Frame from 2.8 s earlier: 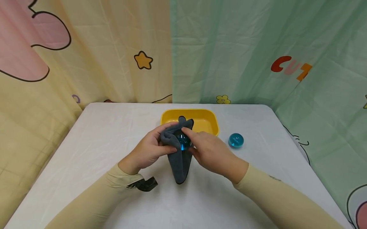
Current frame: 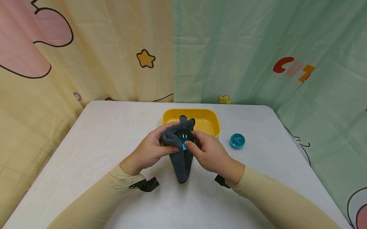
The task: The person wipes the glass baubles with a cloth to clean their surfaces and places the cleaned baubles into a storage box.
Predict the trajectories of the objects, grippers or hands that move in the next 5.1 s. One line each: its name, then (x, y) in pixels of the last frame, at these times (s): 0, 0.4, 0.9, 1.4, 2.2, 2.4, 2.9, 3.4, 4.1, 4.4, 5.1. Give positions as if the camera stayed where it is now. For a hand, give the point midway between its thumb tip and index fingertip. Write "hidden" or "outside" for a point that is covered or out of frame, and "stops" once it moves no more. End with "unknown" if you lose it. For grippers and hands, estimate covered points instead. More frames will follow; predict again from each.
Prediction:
dark grey cloth: (180, 155) (179, 155) (179, 154) (179, 155) (178, 153) (176, 153) (177, 154) (176, 154) (176, 153) (172, 151) (146, 141)
blue glass bauble: (185, 140) (186, 140) (186, 139) (186, 141) (180, 139) (179, 140) (178, 139) (177, 139) (179, 138) (177, 136) (189, 119)
left hand: (178, 136) (179, 135) (178, 135) (178, 136) (175, 136) (174, 135) (175, 136) (175, 136) (175, 135) (170, 132) (137, 128)
right hand: (183, 141) (184, 141) (182, 140) (183, 141) (180, 139) (179, 141) (180, 139) (180, 140) (179, 140) (180, 135) (190, 120)

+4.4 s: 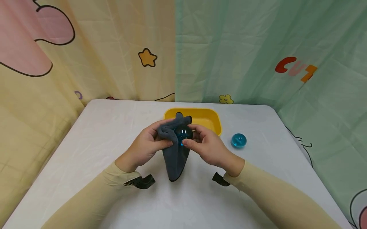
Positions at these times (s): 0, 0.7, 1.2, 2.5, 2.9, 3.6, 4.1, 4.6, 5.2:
dark grey cloth: (174, 150) (148, 140) (138, 145) (141, 146) (142, 144) (150, 143) (151, 144) (155, 144) (172, 151)
blue glass bauble: (184, 135) (195, 117) (193, 123) (193, 129) (192, 132) (192, 132) (192, 132) (192, 132) hidden
blue glass bauble: (239, 141) (239, 141) (239, 141) (239, 141) (239, 141) (240, 140) (241, 141) (229, 135) (184, 141)
left hand: (172, 132) (138, 127) (126, 132) (131, 134) (132, 133) (141, 131) (142, 132) (147, 131) (171, 136)
right hand: (182, 135) (192, 119) (188, 124) (188, 131) (197, 123) (236, 142) (237, 143) (223, 139) (178, 142)

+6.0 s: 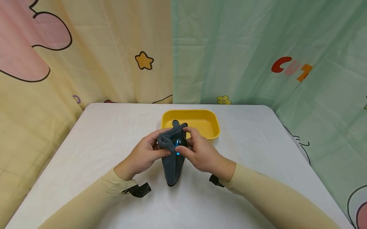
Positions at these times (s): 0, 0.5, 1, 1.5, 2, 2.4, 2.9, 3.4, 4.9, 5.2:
right hand: (177, 142) (178, 147) (176, 144) (178, 148) (179, 146) (177, 151) (177, 147) (178, 146) stops

